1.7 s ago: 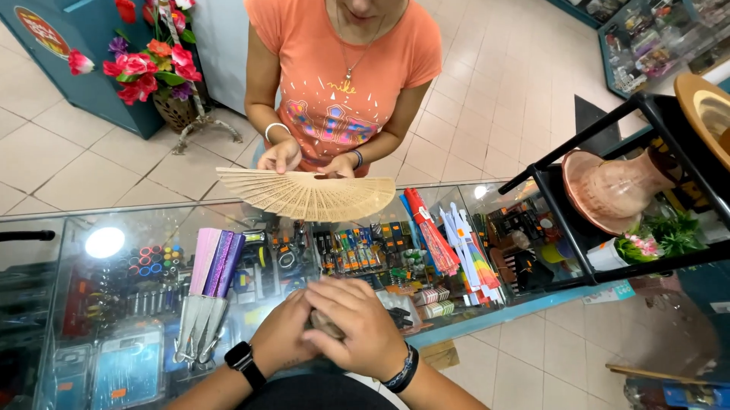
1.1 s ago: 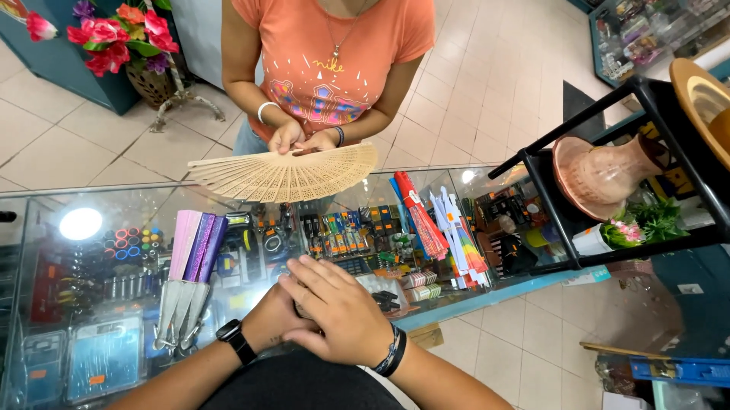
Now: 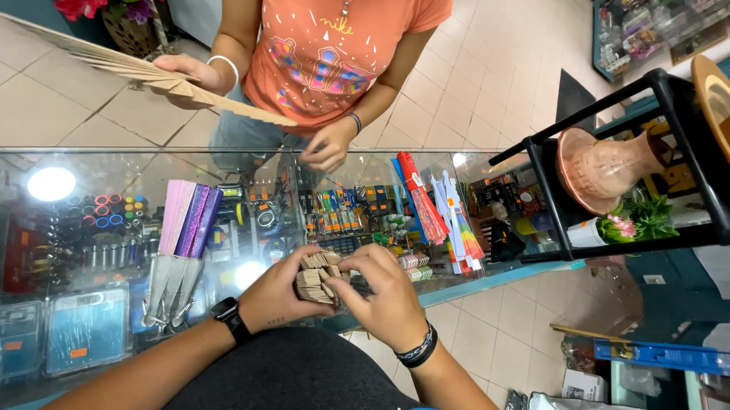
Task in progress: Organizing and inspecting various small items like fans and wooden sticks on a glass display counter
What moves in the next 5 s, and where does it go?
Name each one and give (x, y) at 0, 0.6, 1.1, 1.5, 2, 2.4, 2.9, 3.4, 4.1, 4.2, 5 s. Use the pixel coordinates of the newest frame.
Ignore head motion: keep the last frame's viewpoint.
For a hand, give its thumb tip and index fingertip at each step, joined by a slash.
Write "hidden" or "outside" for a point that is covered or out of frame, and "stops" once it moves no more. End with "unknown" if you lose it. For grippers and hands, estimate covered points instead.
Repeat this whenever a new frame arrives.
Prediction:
bundle of folded wooden fans: (318, 279) (320, 288) (328, 280) (330, 289) (324, 299) (330, 307) (324, 310) (323, 310) (328, 309) (325, 308) (317, 318)
single folded wooden fan: hidden hidden (355, 269) (365, 274) (368, 288) (462, 278) (367, 301) (357, 303) (347, 299) (356, 294) hidden
left hand: (334, 315)/(327, 253) (339, 311)/(340, 263) (343, 293)/(349, 265) (347, 287)/(353, 266) (330, 297)/(349, 284) (316, 306)/(354, 289) (317, 307)/(352, 291) (323, 301)/(357, 287) (326, 299)/(352, 286) (325, 297)/(352, 283) (325, 288)/(338, 299)
right hand: (331, 282)/(340, 269) (339, 277)/(343, 274) (370, 271)/(371, 263) (387, 272)/(385, 265) (356, 300)/(355, 278) (451, 317)/(444, 277) (384, 322)/(374, 300) (382, 317)/(376, 307) (385, 312)/(346, 283) (402, 289)/(372, 270) (304, 295)/(315, 291)

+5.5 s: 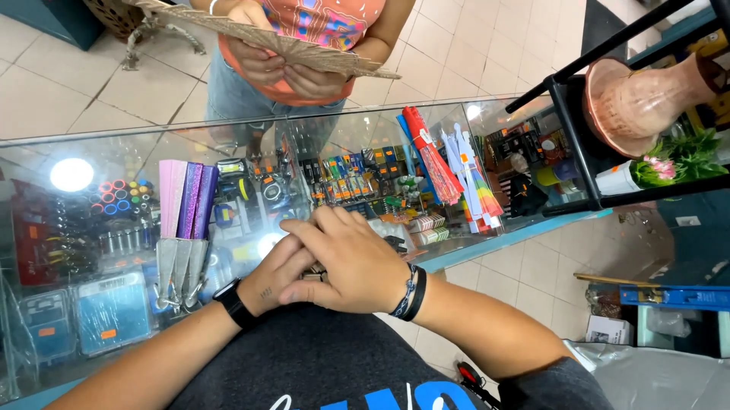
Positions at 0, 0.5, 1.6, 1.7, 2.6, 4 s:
bundle of folded wooden fans: (316, 273) (342, 295) (322, 242) (321, 248) (301, 242) (321, 248)
left hand: (313, 256)/(335, 235) (341, 333)/(357, 258) (336, 246)/(336, 210) (350, 260)/(347, 219) (258, 206)/(261, 219) (276, 224)/(290, 223)
right hand: (284, 300)/(284, 226) (337, 244)/(316, 223) (307, 297)/(308, 231) (307, 293)/(308, 240) (347, 226)/(331, 227) (381, 223)/(361, 232)

